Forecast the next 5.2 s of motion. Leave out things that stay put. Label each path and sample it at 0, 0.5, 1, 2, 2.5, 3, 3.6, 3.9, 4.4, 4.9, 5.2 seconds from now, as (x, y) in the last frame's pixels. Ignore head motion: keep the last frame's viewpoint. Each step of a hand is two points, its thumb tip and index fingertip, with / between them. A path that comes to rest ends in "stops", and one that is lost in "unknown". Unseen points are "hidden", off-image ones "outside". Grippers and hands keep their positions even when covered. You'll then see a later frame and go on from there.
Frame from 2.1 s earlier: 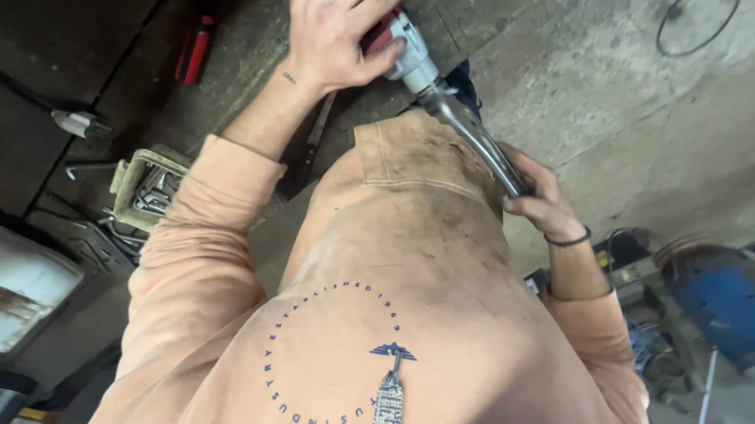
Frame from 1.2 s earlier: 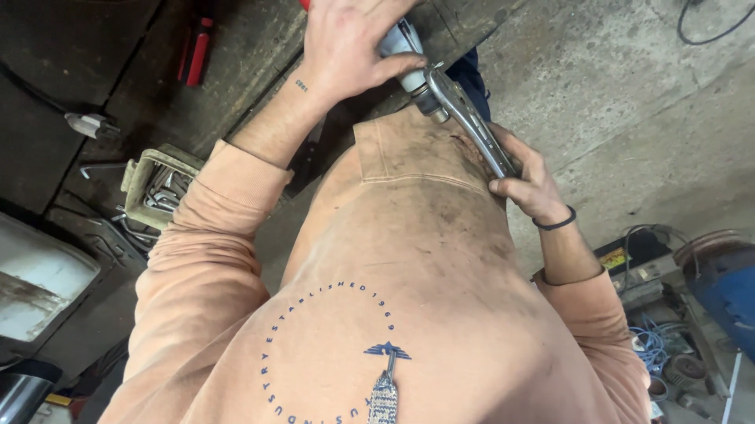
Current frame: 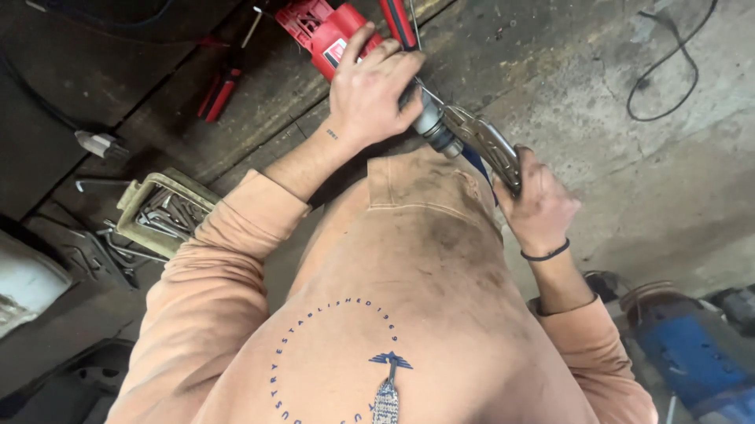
red and gray power drill: (368, 68) (380, 68) (384, 73) (390, 79) (395, 79) (368, 75) (365, 72) (370, 76) (369, 82) (370, 77) (375, 78)
silver locking pliers: (484, 144) (492, 133) (494, 152) (495, 166) (532, 145) (492, 143) (483, 156) (473, 148) (491, 133) (488, 136) (496, 123)
left hand: (415, 88)/(418, 57) (415, 85)/(416, 67) (407, 84)/(421, 45) (409, 88)/(425, 59) (415, 91)/(429, 64) (441, 126)/(441, 92) (437, 132)/(437, 98) (434, 131)/(439, 91) (438, 119)/(433, 94) (432, 135)/(445, 83) (429, 133)/(445, 78)
right hand: (498, 178)/(521, 147) (506, 172)/(506, 152) (497, 162)/(494, 147) (486, 146)/(478, 146) (483, 139)/(514, 137) (461, 145)/(491, 122) (500, 183)/(484, 191) (490, 184)/(484, 159) (511, 169)/(520, 141) (496, 172)/(534, 128) (508, 157)/(550, 139)

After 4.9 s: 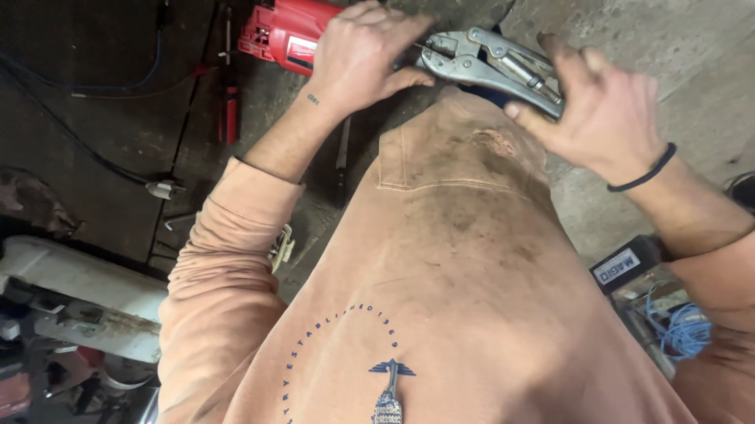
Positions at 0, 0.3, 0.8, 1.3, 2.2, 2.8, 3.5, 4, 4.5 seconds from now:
silver locking pliers: (493, 66) (496, 48) (514, 67) (501, 64) (499, 68) (520, 60) (506, 58) (523, 61) (505, 57)
left hand: (427, 85)/(425, 18) (422, 83)/(424, 11) (426, 57)/(418, 30) (439, 78)/(427, 20) (425, 55)/(432, 23) (427, 72)/(449, 31) (439, 73)/(433, 13) (435, 52)/(431, 22) (443, 75)/(438, 18)
right hand: (513, 108)/(551, 38) (522, 87)/(572, 48) (561, 111)/(568, 52) (542, 105)/(553, 50) (565, 82)/(563, 65) (539, 108)/(554, 63) (536, 98)/(565, 59) (561, 81)/(581, 45) (550, 82)/(570, 36)

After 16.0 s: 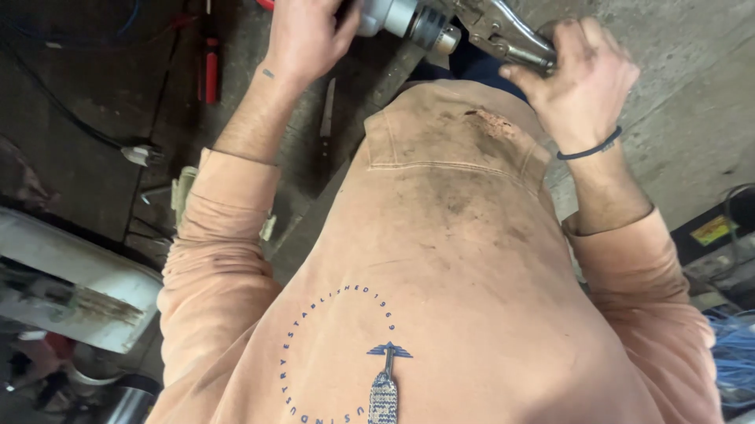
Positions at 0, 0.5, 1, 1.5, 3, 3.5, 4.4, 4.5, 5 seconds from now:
red and gray power drill: (360, 9) (374, 12) (388, 6) (370, 6) (361, 2) outside (255, 50) stops
silver locking pliers: (505, 31) (443, 39) (350, 93) (327, 109) (345, 106) (322, 89) (322, 102) (297, 114) (278, 160)
left hand: (354, 6)/(349, 3) (356, 13)/outside (367, 5)/(367, 13) (371, 11)/(365, 6) (379, 14)/outside (374, 15)/outside (341, 52)/(357, 23) (328, 60)/(355, 18) (342, 68)/(346, 46)
right hand: (509, 83)/(550, 54) (488, 67)/(504, 47) (474, 22)/(464, 65) (468, 0)/(440, 73) outside/(456, 58) (468, 48)/outside (447, 89)/(454, 66) (436, 96)/(444, 62) (422, 98)/(439, 76)

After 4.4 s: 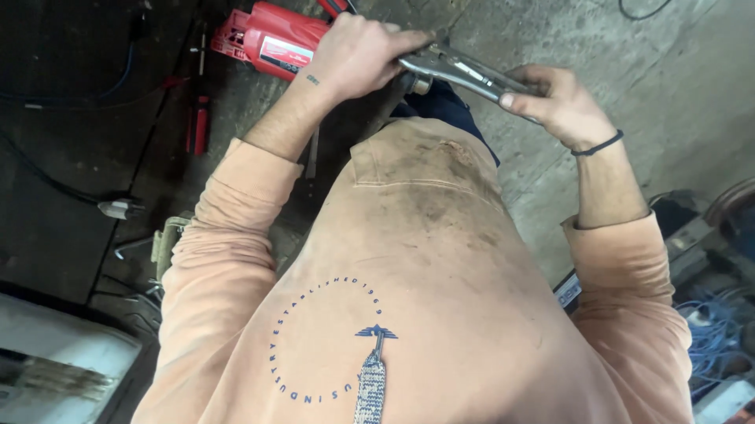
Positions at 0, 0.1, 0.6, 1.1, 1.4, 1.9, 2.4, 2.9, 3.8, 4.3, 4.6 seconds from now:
red and gray power drill: (314, 54) (315, 54) (320, 49) (324, 58) (322, 60) (338, 63) (369, 65) (363, 69) (361, 71) (341, 59) (341, 59)
silver locking pliers: (470, 73) (476, 70) (550, 80) (536, 76) (551, 61) (538, 53) outside outside (535, 19) stops
left hand: (404, 62)/(425, 35) (394, 67)/(433, 25) (408, 76)/(412, 56) (408, 104)/(433, 24) (413, 60)/(417, 39) (401, 75)/(427, 21) (374, 64)/(373, 38) (395, 110)/(375, 50) (401, 76)/(405, 62) (431, 83)/(426, 75) (440, 73)/(430, 46)
right hand: (504, 103)/(502, 86) (499, 107)/(501, 78) (493, 105)/(515, 83) (503, 115)/(512, 86) (502, 99)/(519, 81) (490, 106)/(510, 52) (537, 53)/(558, 9) outside (442, 76)/(440, 49) (446, 60)/(438, 65) (457, 64)/(442, 67)

